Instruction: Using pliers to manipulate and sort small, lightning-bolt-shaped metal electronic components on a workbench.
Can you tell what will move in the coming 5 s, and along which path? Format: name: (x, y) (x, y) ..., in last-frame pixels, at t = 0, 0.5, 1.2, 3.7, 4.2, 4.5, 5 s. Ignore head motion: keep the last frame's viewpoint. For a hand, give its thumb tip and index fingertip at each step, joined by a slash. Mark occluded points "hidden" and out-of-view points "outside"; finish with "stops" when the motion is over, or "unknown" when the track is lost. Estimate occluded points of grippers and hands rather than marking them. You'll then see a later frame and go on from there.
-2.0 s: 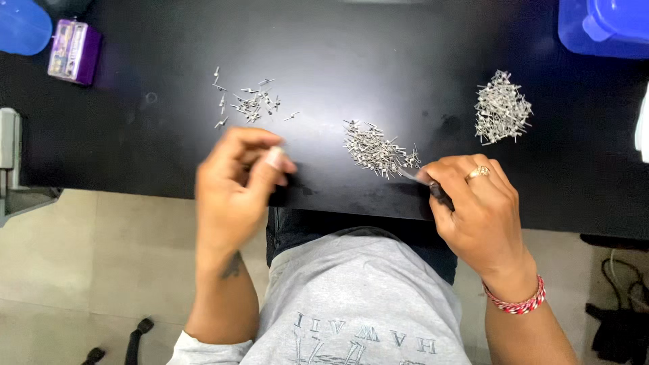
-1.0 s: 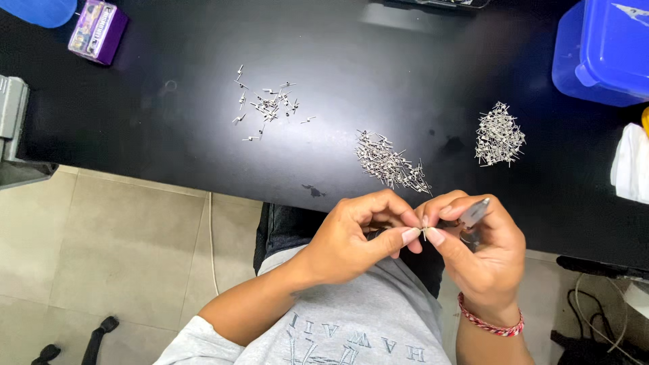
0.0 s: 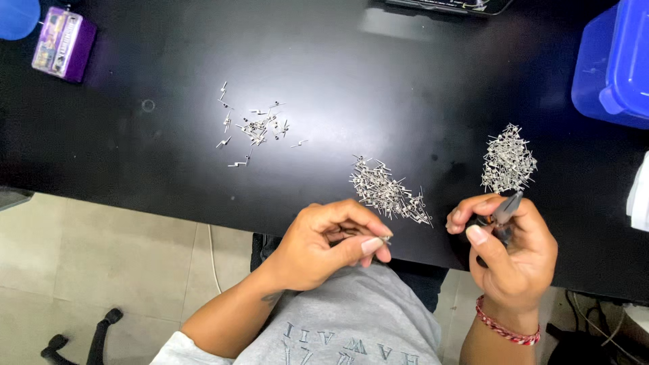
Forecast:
black-handled pliers: (501, 217) (498, 222) (497, 222) (521, 225) stops
small lightning-bolt metal component: (386, 239) (388, 245) (389, 247) (306, 219) (311, 221) (317, 214) (338, 201)
left hand: (377, 241)/(384, 237) (380, 248)/(387, 241) (381, 251)/(389, 244) (300, 223)/(303, 217) (304, 226)/(309, 220) (306, 217)/(313, 211) (331, 207)/(339, 201)

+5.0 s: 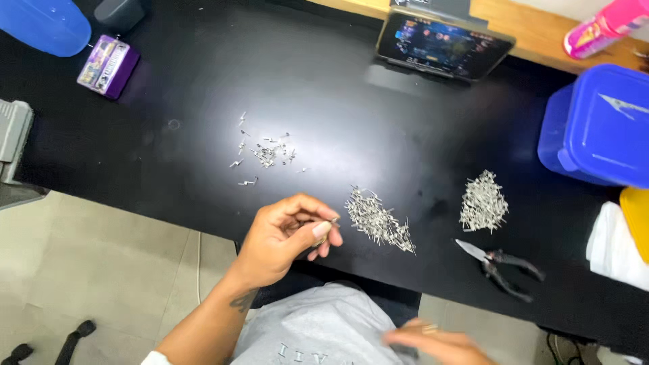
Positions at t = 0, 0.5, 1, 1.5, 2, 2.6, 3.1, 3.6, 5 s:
black-handled pliers: (492, 261) (475, 261) (424, 314) (397, 288) (397, 291) (393, 290) (391, 300) (389, 313) (440, 288)
small lightning-bolt metal component: (334, 222) (368, 243) (369, 269) (369, 264) (364, 261) (361, 264) (361, 277) (353, 296) (386, 284)
left hand: (327, 227)/(335, 223) (359, 251)/(366, 244) (360, 279)/(366, 268) (358, 276)/(362, 267) (361, 277)/(368, 256) (350, 274)/(350, 267) (352, 278)/(350, 272) (342, 297)/(350, 292) (374, 283)/(377, 276)
right hand: (427, 361)/(390, 331) (471, 269)/(474, 248) (414, 314)/(407, 283) (397, 294)/(384, 265) (396, 298)/(388, 269) (396, 294)/(380, 264) (398, 297)/(377, 272) (400, 304)/(375, 285) (402, 284)/(419, 279)

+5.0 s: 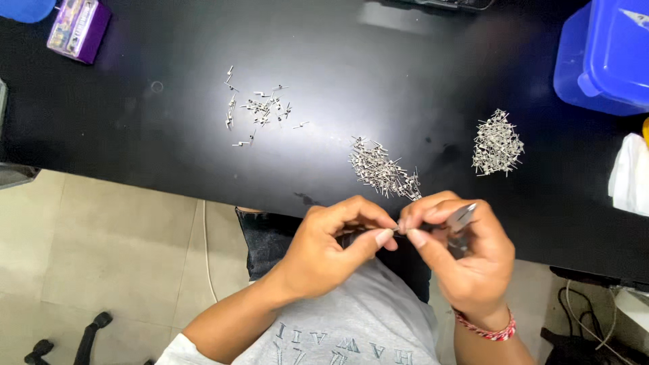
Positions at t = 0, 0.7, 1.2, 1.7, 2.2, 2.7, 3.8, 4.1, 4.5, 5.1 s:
black-handled pliers: (456, 228) (422, 233) (404, 227) (400, 237) (405, 238) (409, 235) (404, 264) (407, 249) (402, 238) (398, 259)
small lightning-bolt metal component: (398, 232) (372, 205) (370, 208) (363, 214) (370, 216) (369, 219) (365, 249) (358, 228) (364, 219) (357, 241)
left hand: (385, 232)/(388, 226) (363, 213)/(370, 208) (360, 213)/(365, 210) (354, 206)/(356, 216) (363, 230)/(354, 224) (362, 223)/(368, 204) (359, 247)/(357, 243) (350, 230)/(347, 201) (350, 226)/(357, 221) (351, 234)/(360, 233)
right hand: (415, 231)/(433, 223) (419, 234)/(406, 213) (407, 227)/(392, 206) (402, 237)/(382, 214) (411, 237)/(390, 217) (418, 236)/(399, 215) (411, 255)/(387, 235) (420, 250)/(396, 223) (412, 240)/(390, 215) (404, 250)/(378, 235)

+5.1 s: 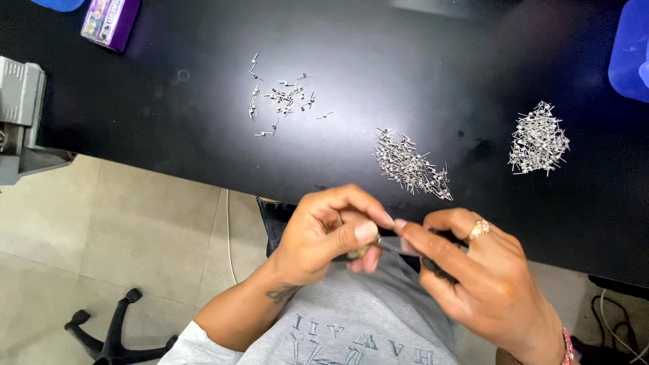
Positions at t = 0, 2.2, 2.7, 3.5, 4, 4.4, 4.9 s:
black-handled pliers: (422, 258) (466, 200) (467, 199) (461, 212) (470, 202) (469, 202) (475, 196)
thin metal pin: hidden hidden hidden hidden hidden (393, 217) (420, 211)
right hand: (428, 248)/(402, 231) (469, 196)/(461, 192) (469, 195)/(464, 193) (469, 205)/(453, 202) (486, 201)/(466, 193) (481, 199)/(465, 196) (472, 194)/(466, 190)

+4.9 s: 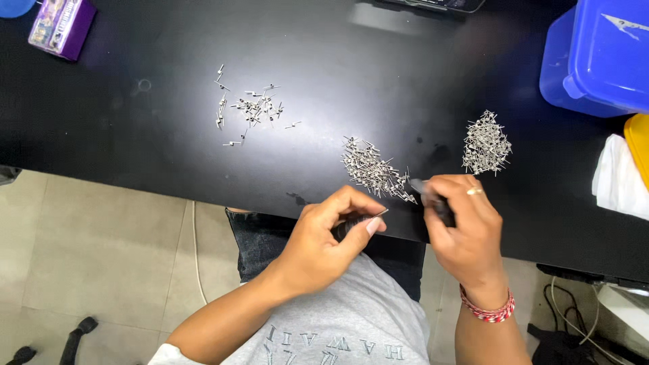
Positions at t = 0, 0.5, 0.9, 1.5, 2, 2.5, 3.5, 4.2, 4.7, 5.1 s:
black-handled pliers: (430, 197) (448, 193) (460, 195) (468, 208) (446, 211) (408, 215) (404, 232) (410, 234) (402, 242) (398, 266)
small lightning-bolt metal component: hidden (431, 180) (440, 192) (414, 214) (394, 199) (378, 193) (367, 211) (361, 216) (364, 233) (355, 267)
thin metal pin: (381, 213) (405, 208) (401, 204) (409, 213) hidden hidden (362, 216) hidden hidden hidden
left hand: (377, 222)/(381, 210) (395, 210)/(404, 205) (391, 210)/(396, 199) (401, 215)/(407, 211) (384, 204)/(388, 197) (365, 198)/(370, 193) (363, 224)/(355, 216) (361, 218)/(362, 184) (359, 235)/(359, 226) (345, 261)/(349, 260)
right hand: (428, 196)/(422, 192) (442, 185)/(441, 184) (458, 195)/(455, 188) (424, 213)/(445, 204) (420, 219)/(424, 205) (410, 216)/(398, 198) (409, 231)/(391, 213) (418, 235)/(400, 213) (412, 238)/(392, 217) (394, 261)/(380, 244)

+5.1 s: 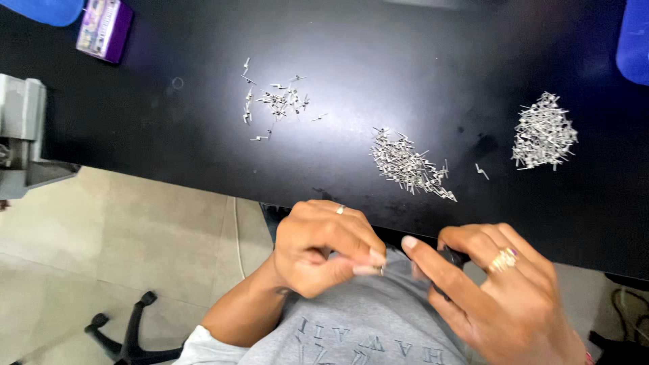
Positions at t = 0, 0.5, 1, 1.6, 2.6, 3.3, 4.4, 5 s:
black-handled pliers: (431, 270) (520, 213) (482, 179) (495, 217) (444, 215) (437, 217) (443, 228) (431, 234)
small lightning-bolt metal component: (381, 269) (316, 188) hidden hidden hidden hidden hidden hidden
small lightning-bolt metal component: (482, 171) (482, 171) (449, 159) (441, 224) (406, 195) (396, 193) (400, 209) (396, 224)
thin metal pin: hidden (288, 187) hidden hidden hidden (380, 198) hidden hidden
left hand: (370, 264)/(374, 262) (305, 182)/(287, 169) (323, 165)/(325, 154) (429, 226)/(430, 221) (392, 201)/(399, 196) (398, 207)/(388, 188) (392, 213)/(394, 208) (388, 228)/(385, 221)
right hand: (427, 263)/(410, 244) (504, 208)/(505, 201) (497, 178)/(480, 169) (450, 224)/(470, 214) (445, 214)/(434, 197) (445, 223)/(431, 199) (449, 227)/(435, 210) (444, 234)/(423, 210)

